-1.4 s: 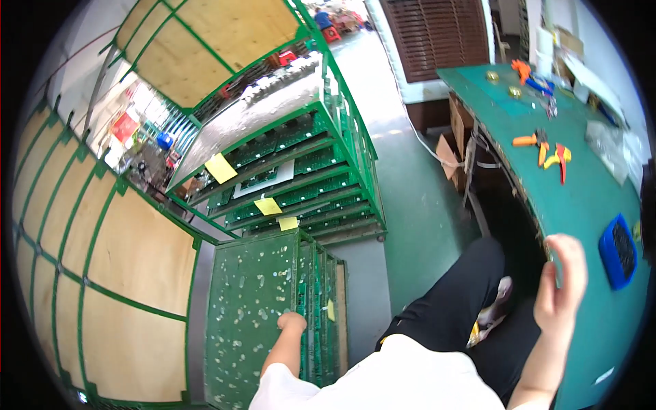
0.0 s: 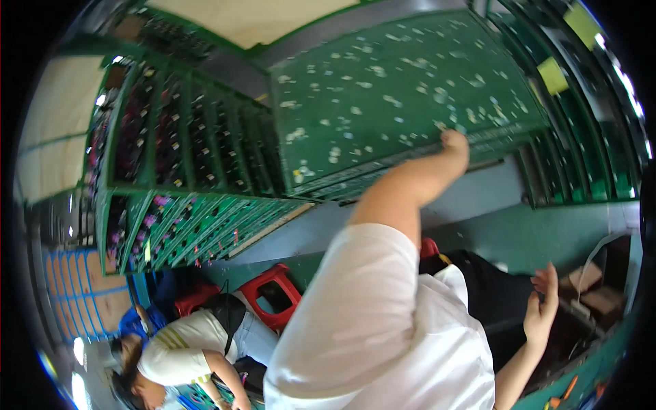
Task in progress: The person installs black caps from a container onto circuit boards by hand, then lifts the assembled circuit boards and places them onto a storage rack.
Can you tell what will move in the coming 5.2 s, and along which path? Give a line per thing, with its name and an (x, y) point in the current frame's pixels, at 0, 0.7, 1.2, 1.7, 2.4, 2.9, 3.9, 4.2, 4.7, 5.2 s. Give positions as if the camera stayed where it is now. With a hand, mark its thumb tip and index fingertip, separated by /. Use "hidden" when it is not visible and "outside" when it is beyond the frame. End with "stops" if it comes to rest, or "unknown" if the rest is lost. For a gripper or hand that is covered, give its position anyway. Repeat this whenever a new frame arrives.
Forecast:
left hand: (452, 145)/(450, 144) (450, 148)/(442, 132) (437, 141)/(429, 127) (429, 134)/(421, 119) (430, 136)/(421, 122) (426, 137)/(417, 124) (446, 152)/(435, 136) (443, 151)/(438, 142) (476, 168)/(467, 151) (478, 318)/(491, 308)
right hand: (535, 299)/(548, 264) (520, 342)/(526, 335) (536, 339)/(537, 335) (531, 341)/(529, 336) (528, 342)/(524, 340) (533, 337)/(530, 333) (520, 322)/(521, 320) (507, 310)/(507, 310) (490, 349)/(503, 356) (490, 348)/(500, 357)

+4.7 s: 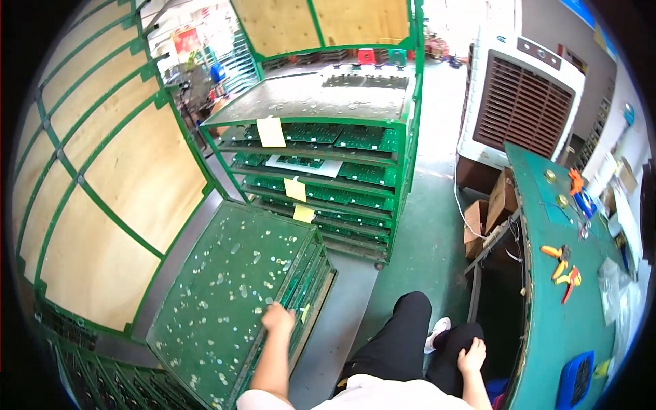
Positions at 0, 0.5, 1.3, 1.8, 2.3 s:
left hand: (291, 311)/(277, 309) (414, 365)/(415, 350) (405, 338)/(403, 326) (397, 335)/(395, 326) (397, 334)/(395, 326)
right hand: (464, 351)/(477, 338) (461, 352)/(476, 341) (464, 349)/(478, 340) (500, 348)/(504, 343) (562, 397)/(570, 398)

